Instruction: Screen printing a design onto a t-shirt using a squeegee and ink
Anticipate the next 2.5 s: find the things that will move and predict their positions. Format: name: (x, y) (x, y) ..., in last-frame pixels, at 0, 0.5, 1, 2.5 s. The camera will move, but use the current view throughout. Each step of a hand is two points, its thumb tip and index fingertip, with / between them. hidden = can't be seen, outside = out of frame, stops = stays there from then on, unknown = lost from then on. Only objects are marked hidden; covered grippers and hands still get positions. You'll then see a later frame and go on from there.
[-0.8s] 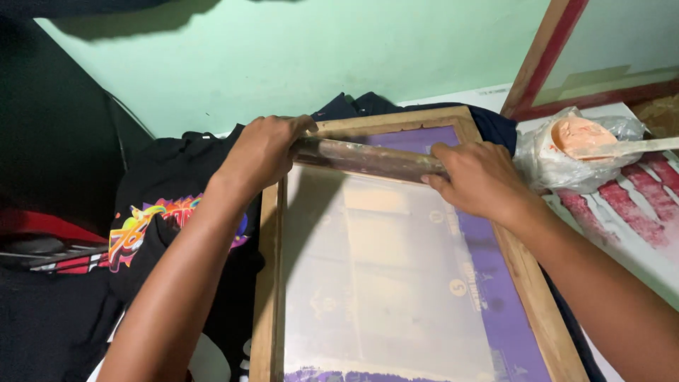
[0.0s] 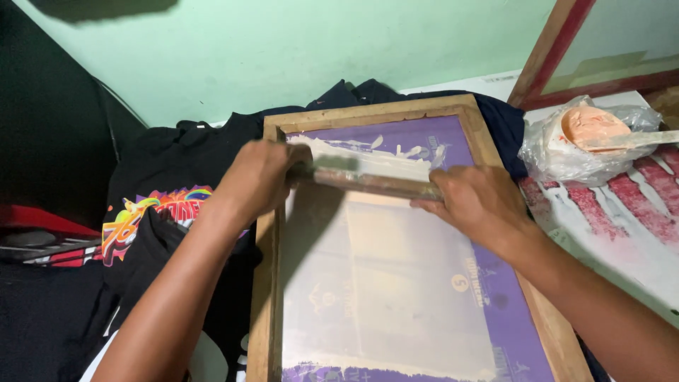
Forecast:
wooden squeegee: (366, 180) (376, 281) (398, 380) (363, 177)
left hand: (294, 181)/(306, 162) (288, 288)/(296, 276) (298, 358)/(297, 369) (281, 177)/(306, 158)
right hand: (423, 206)/(437, 188) (459, 315)/(460, 286) outside (430, 203)/(431, 193)

